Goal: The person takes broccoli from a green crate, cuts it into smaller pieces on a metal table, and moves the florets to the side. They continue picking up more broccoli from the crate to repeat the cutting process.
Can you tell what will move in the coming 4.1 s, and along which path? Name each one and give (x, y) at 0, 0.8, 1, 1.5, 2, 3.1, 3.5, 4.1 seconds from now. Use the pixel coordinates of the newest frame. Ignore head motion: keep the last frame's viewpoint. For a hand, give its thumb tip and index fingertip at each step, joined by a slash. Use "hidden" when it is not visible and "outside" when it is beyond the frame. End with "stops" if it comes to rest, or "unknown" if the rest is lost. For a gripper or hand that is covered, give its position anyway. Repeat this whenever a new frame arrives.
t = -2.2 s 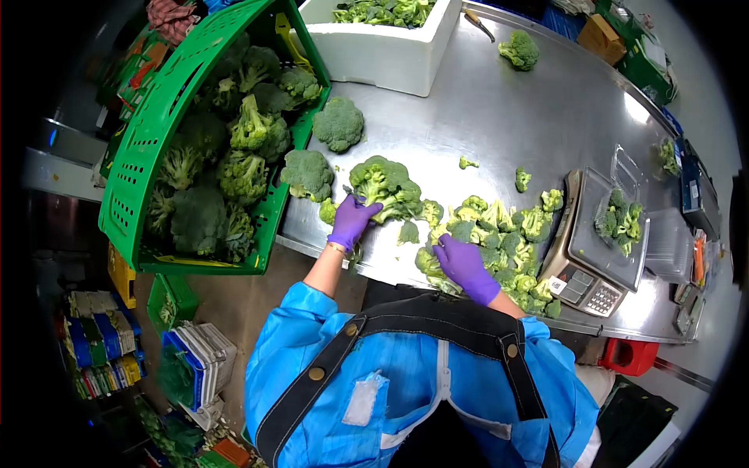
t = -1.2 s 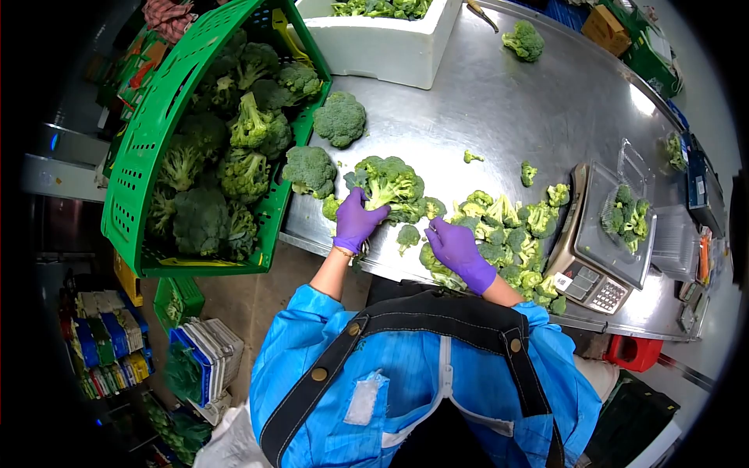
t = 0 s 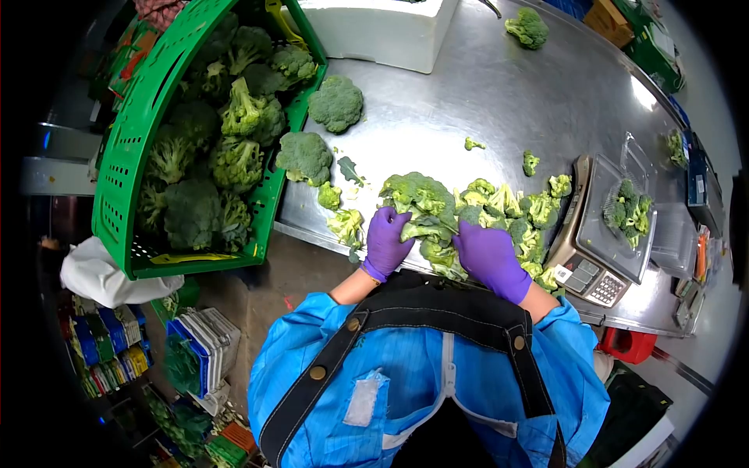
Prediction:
curved knife with wooden handle: (446, 226) (442, 220) (441, 218) (466, 210) (405, 211) (431, 198) (454, 190) (493, 186)
large broccoli head: (417, 205) (415, 200) (415, 200) (421, 200) (415, 195) (408, 196) (393, 189) (394, 190)
left hand: (412, 238)/(409, 213) (408, 233)/(404, 209) (409, 232)/(404, 210) (413, 236)/(414, 214) (421, 231)/(413, 214) (402, 224)/(386, 207) (383, 205)/(367, 200) (376, 207)/(386, 198)
right hand: (454, 238)/(464, 235) (449, 229)/(456, 226) (447, 229)/(456, 226) (457, 224)/(467, 197) (433, 213)/(424, 192) (421, 229)/(437, 208) (444, 212)/(452, 201) (470, 195)/(472, 193)

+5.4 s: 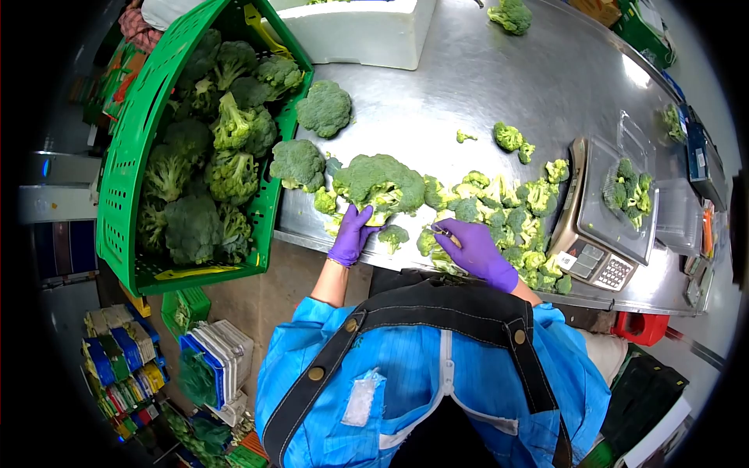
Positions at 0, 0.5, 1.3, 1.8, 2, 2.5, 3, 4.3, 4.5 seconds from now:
curved knife with wooden handle: (439, 230) (417, 211) hidden hidden hidden (422, 206) (413, 213) (424, 192) (414, 212)
large broccoli head: (378, 185) (384, 188) (384, 185) (398, 194) (409, 199) (387, 220) (374, 223) (362, 216) (381, 234)
left hand: (370, 206)/(370, 195) (374, 204)/(375, 200) (386, 206)/(379, 199) (399, 222)/(381, 209) (404, 227)/(385, 211) (379, 234)/(367, 217) (373, 230)/(360, 217) (367, 235)/(358, 209) (372, 240)/(370, 220)
right hand: (439, 236)/(440, 229) (424, 219)/(433, 213) (413, 206)/(416, 205) (415, 223)/(424, 225) (425, 229)/(433, 229) (430, 223)/(442, 222) (425, 230)/(435, 231) (413, 204)/(408, 198) (418, 217)/(419, 215)

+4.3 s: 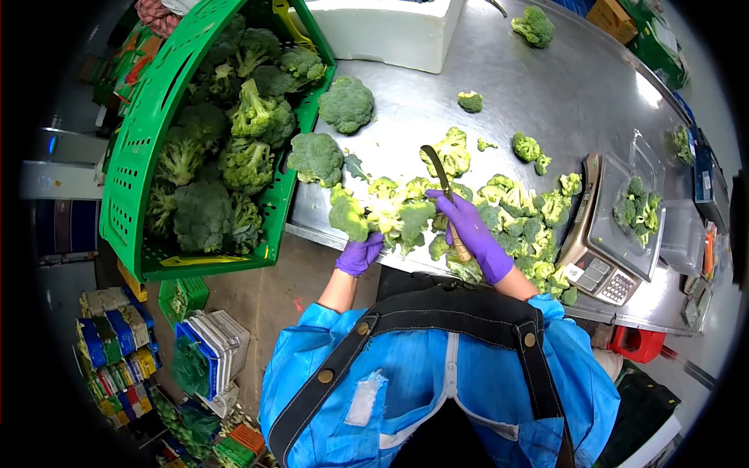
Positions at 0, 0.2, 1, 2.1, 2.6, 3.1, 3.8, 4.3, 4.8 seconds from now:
curved knife with wooden handle: (447, 195) (436, 214) hidden (465, 160) (463, 151) (513, 200) (522, 206) (537, 212) (518, 196)
large broccoli head: (380, 215) (398, 234) (392, 247) (337, 295) hidden hidden hidden hidden hidden
cut broccoli chunk: (448, 154) (448, 154) (448, 154) (448, 154) (448, 154) (448, 154) (448, 154) (470, 146) (458, 224)
left hand: (384, 235)/(376, 208) (389, 240)/(388, 220) (376, 256)/(383, 233) (332, 306)/(326, 292) (323, 221)/(330, 219) (402, 223)/(396, 206) (441, 142)/(432, 122) (464, 145)/(461, 137) (445, 212)/(459, 212)
right hand: (436, 206)/(430, 200) (440, 220)/(440, 218) (424, 240)/(433, 240) (448, 163)/(448, 150) (449, 161)/(447, 154) (501, 202)/(493, 200) (512, 208)/(503, 202) (520, 217)/(519, 204) (500, 198)/(498, 202)

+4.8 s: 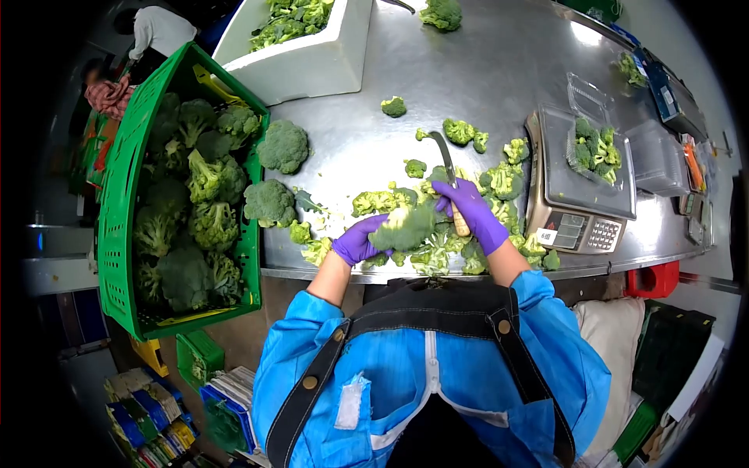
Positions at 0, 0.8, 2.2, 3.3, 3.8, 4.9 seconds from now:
curved knife with wooden handle: (452, 181) (450, 197) (446, 208) (400, 217) (390, 219) (424, 200)
cut broccoli chunk: (405, 226) (400, 227) (416, 214) (401, 202) (403, 212) (400, 223)
left hand: (384, 219)/(402, 215) (407, 238)/(416, 225) (407, 228)/(410, 212) (383, 215)/(396, 194) (380, 224)/(396, 205) (385, 224)/(406, 209)
right hand: (432, 189)/(435, 194) (434, 195)/(435, 192) (424, 230)/(429, 196) (414, 237)/(419, 231) (410, 236)/(416, 235) (415, 232)/(421, 213)

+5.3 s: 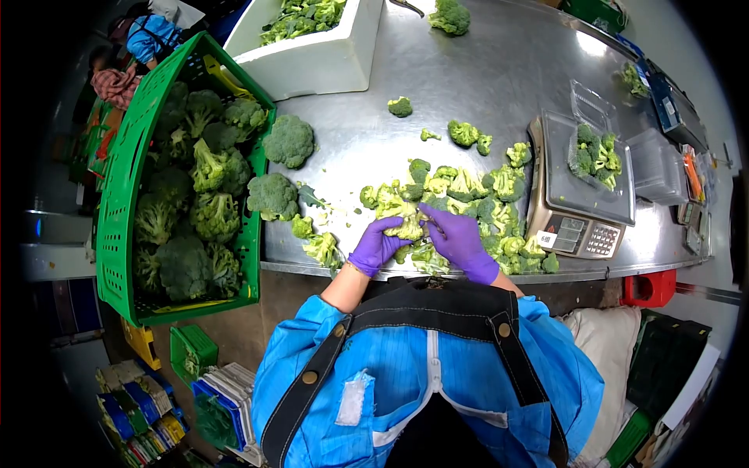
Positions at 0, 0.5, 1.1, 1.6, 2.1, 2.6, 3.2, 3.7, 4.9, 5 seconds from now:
curved knife with wooden handle: (423, 215) (435, 221) (431, 207) (497, 180) (475, 183) (372, 217) (389, 211) (389, 210) (360, 227) (360, 228)
cut broccoli chunk: (401, 220) (400, 237) (410, 226) (442, 199) hidden hidden hidden hidden hidden hidden
round broccoli head: (273, 197) (273, 197) (273, 197) (273, 197) (270, 192) (311, 185) (319, 178) (335, 180) (333, 214) (337, 214)
left hand: (399, 222)/(409, 208) (395, 252)/(412, 229) (410, 241)/(415, 221) (441, 215)/(423, 195) (290, 204)/(265, 176) (294, 190)/(270, 181) (286, 208)/(275, 186) (333, 201)/(322, 193) (323, 226)/(326, 217) (327, 227)/(326, 217)
right hand: (426, 226)/(425, 202) (442, 224)/(442, 222) (417, 241)/(418, 214) (467, 207)/(481, 190) (458, 209)/(460, 194) (366, 231)/(365, 218) (377, 216)/(382, 208) (380, 223)/(385, 214) (372, 236)/(369, 226) (372, 239)/(370, 229)

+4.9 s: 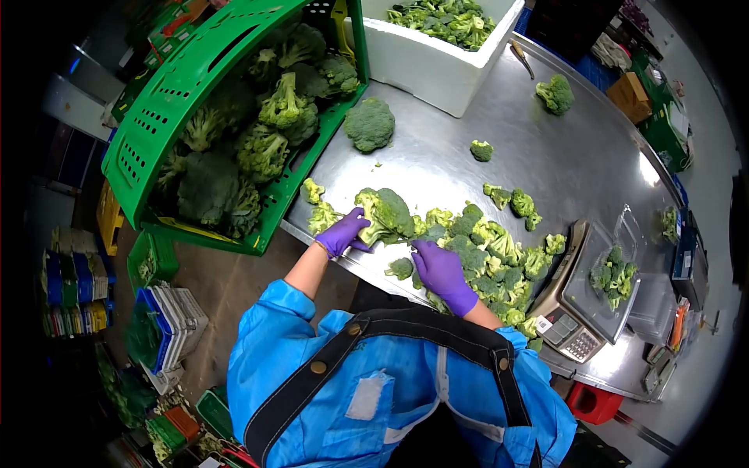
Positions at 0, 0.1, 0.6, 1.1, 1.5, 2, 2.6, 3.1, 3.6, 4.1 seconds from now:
curved knife with wooden handle: (407, 241) (405, 242) (407, 234) (405, 242) (418, 235) (415, 241) (424, 241) (417, 238) (411, 228) (422, 221)
round broccoli head: (384, 215) (387, 217) (392, 211) (393, 216) (413, 213) (408, 214) (407, 208) (399, 210) (401, 213) (396, 201)
left hand: (371, 221)/(374, 213) (373, 224)/(374, 213) (378, 218)/(373, 218) (377, 228)/(373, 221) (394, 221)/(391, 211) (388, 223)/(386, 211) (399, 223)/(391, 198) (382, 220)/(391, 225) (391, 231)/(392, 231) (382, 218)/(374, 197)
right hand: (414, 255)/(416, 245) (412, 257)/(414, 247) (409, 249)/(414, 244) (403, 254)/(409, 251) (418, 253)/(423, 251) (414, 253)/(420, 251) (425, 259)/(430, 251) (425, 256)/(426, 241) (412, 244)/(418, 241) (425, 242)/(431, 243)

